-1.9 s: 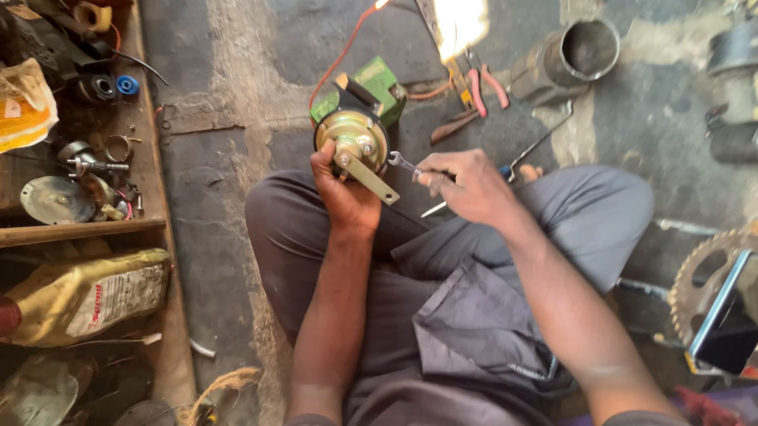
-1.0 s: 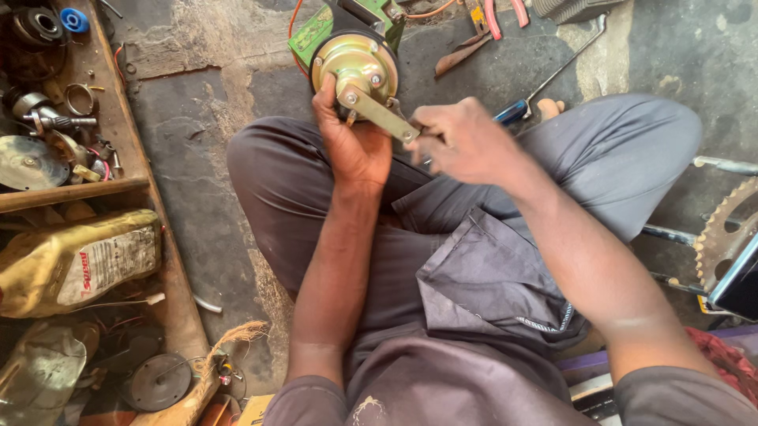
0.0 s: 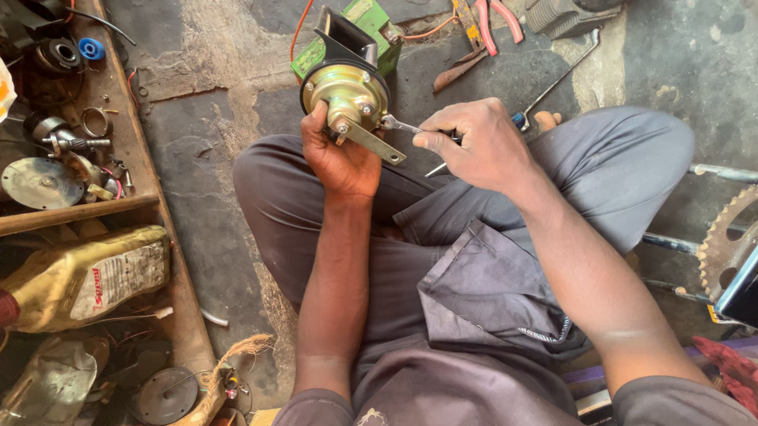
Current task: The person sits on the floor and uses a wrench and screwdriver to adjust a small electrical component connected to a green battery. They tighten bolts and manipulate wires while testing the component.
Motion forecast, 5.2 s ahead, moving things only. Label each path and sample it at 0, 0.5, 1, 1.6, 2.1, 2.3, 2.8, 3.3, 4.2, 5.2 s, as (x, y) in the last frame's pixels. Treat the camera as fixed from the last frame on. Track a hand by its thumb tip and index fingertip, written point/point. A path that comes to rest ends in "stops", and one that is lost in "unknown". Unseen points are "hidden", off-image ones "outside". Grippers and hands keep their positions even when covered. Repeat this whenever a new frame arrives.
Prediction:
gold and black electric horn: (345, 93) (345, 91) (340, 90) (347, 94) (355, 96) (349, 93) (343, 97) (354, 95) (361, 113) (361, 165)
small open-end wrench: (411, 128) (397, 136) (399, 135) (408, 132) (401, 140) (398, 138) (407, 130) (411, 139) (414, 137) (411, 174)
left hand: (313, 106)/(336, 89) (313, 106)/(338, 90) (307, 107)/(332, 89) (318, 105)/(338, 88) (324, 112)/(349, 97) (317, 112)/(339, 97) (313, 111)/(334, 93) (324, 109)/(347, 94) (334, 140)/(363, 114) (347, 184)/(352, 153)
right hand: (418, 138)/(423, 130) (389, 160)/(396, 164) (406, 145)/(405, 138) (412, 144)/(418, 136) (402, 163)/(400, 166) (400, 159)/(400, 164) (416, 139)/(418, 135) (412, 148)/(418, 143) (421, 131)/(433, 159) (418, 175)/(425, 178)

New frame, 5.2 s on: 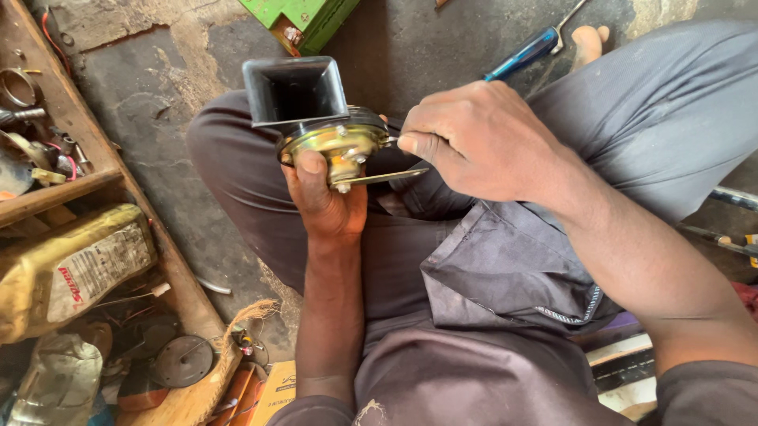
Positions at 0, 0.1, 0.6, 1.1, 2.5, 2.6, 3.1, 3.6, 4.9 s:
gold and black electric horn: (329, 130) (333, 129) (328, 127) (338, 121) (331, 117) (333, 119) (329, 114) (331, 115) (336, 108)
left hand: (313, 161)/(318, 113) (312, 150)/(320, 118) (281, 153)/(329, 107) (294, 154)/(350, 103) (286, 137)/(327, 110) (284, 137)/(325, 109) (280, 142)/(328, 99) (278, 138)/(319, 106) (280, 129)/(320, 106)
right hand: (404, 140)/(413, 141) (406, 143)/(419, 144) (393, 127)/(419, 169) (420, 112)/(421, 152) (398, 136)/(425, 148) (397, 136)/(432, 148) (404, 123)/(428, 153) (406, 130)/(408, 127) (405, 128)/(416, 146)

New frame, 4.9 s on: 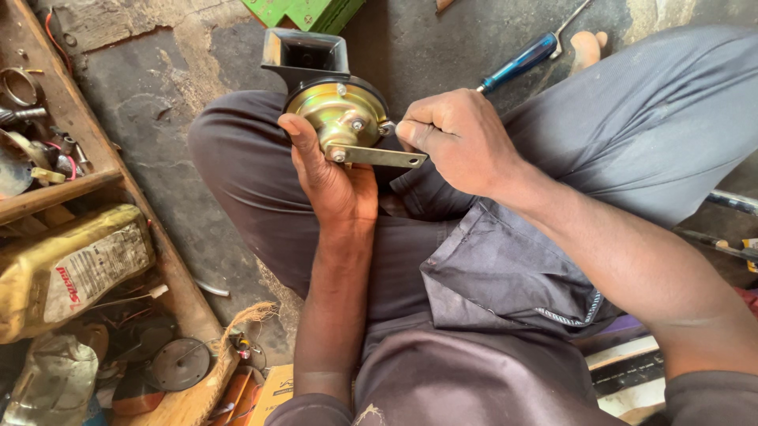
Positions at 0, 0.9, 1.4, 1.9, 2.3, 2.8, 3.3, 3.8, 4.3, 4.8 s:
gold and black electric horn: (336, 109) (321, 115) (337, 116) (345, 127) (336, 126) (334, 112) (342, 118) (337, 137) (313, 103) (313, 108)
small open-end wrench: (393, 129) (388, 126) (432, 83) (423, 107) (458, 57) (468, 43) hidden hidden hidden hidden
left hand: (282, 128)/(320, 108) (270, 137)/(322, 99) (324, 129)/(326, 106) (343, 148)/(325, 107) (331, 150)/(315, 107) (335, 137)/(315, 98) (368, 163)/(316, 111) (330, 151)/(298, 71) (306, 135)/(311, 80) (304, 121)/(322, 89)
right hand: (403, 129)/(413, 148) (402, 124)/(405, 129) (445, 84)/(424, 74) (440, 96)/(441, 103) (454, 22)/(435, 19) (463, 2)/(422, 15) (383, 70)/(356, 41) (378, 136)/(355, 106) (363, 104)/(365, 67) (384, 115)/(393, 110)

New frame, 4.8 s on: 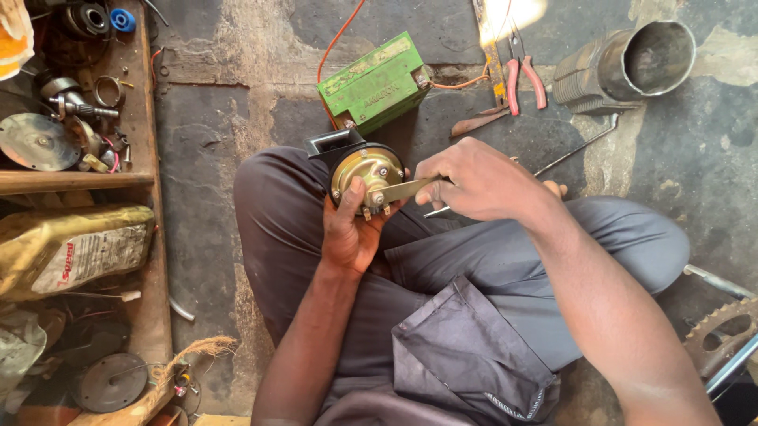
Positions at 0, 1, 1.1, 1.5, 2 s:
gold and black electric horn: (366, 176) (358, 182) stops
left hand: (357, 183)/(374, 164) (342, 182)/(367, 152) (337, 182)/(368, 154) (330, 179)/(365, 154) (345, 179)/(367, 156)
right hand: (420, 196)/(426, 194) (395, 193)/(399, 195) (392, 192)/(394, 186) (447, 102)/(440, 84) (462, 86)/(460, 56)

